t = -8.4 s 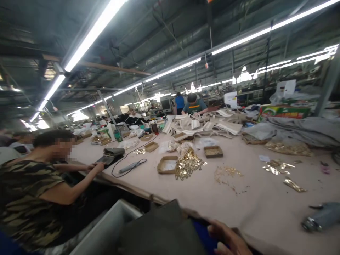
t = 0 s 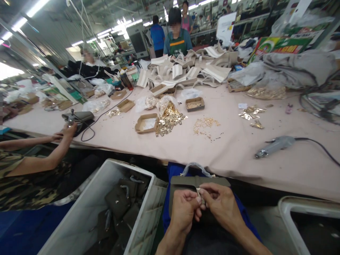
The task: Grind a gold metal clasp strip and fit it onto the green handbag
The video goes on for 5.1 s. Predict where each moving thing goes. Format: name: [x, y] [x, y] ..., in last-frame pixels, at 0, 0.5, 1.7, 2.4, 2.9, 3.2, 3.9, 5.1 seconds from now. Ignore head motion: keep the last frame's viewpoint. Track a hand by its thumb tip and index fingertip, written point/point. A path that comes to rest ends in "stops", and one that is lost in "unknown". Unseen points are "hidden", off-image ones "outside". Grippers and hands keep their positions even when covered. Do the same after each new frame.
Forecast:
left hand: [203, 196]/[203, 202] [203, 196]/[198, 203] [201, 192]/[198, 202] [199, 191]/[195, 198] [200, 191]/[197, 202] [197, 192]/[197, 198] [198, 195]/[197, 195] [198, 197]/[197, 198]
right hand: [199, 189]/[199, 190] [201, 195]/[205, 209] [199, 202]/[203, 214] [205, 204]/[196, 201] [204, 208]/[199, 206] [204, 206]/[199, 204] [202, 200]/[199, 195] [200, 192]/[194, 200]

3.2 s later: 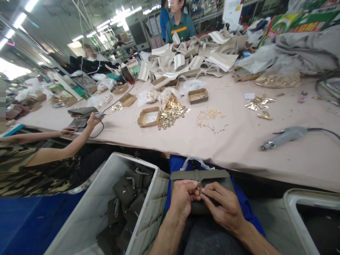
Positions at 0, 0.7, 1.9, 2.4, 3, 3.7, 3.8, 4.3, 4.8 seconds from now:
olive green handbag: [202, 193] [202, 192] [202, 196] [201, 196] [201, 195] [202, 200] [202, 200] [204, 200] [205, 203]
gold metal clasp strip: [200, 188] [201, 188] [198, 189] [198, 188] [196, 189] [197, 180] [198, 179] [199, 181] [197, 178]
left hand: [199, 183]/[199, 188] [199, 185]/[199, 186] [200, 187]/[199, 189] [198, 188]/[200, 191] [194, 187]/[197, 194] [195, 181]/[200, 183] [195, 180]/[200, 182] [196, 179]/[201, 182] [195, 176]/[197, 176]
right hand: [206, 196]/[201, 194] [204, 190]/[200, 186] [202, 183]/[196, 190] [199, 181]/[193, 183] [204, 187]/[194, 188] [200, 180]/[200, 186] [200, 180]/[200, 185] [202, 180]/[201, 186] [200, 178]/[204, 185]

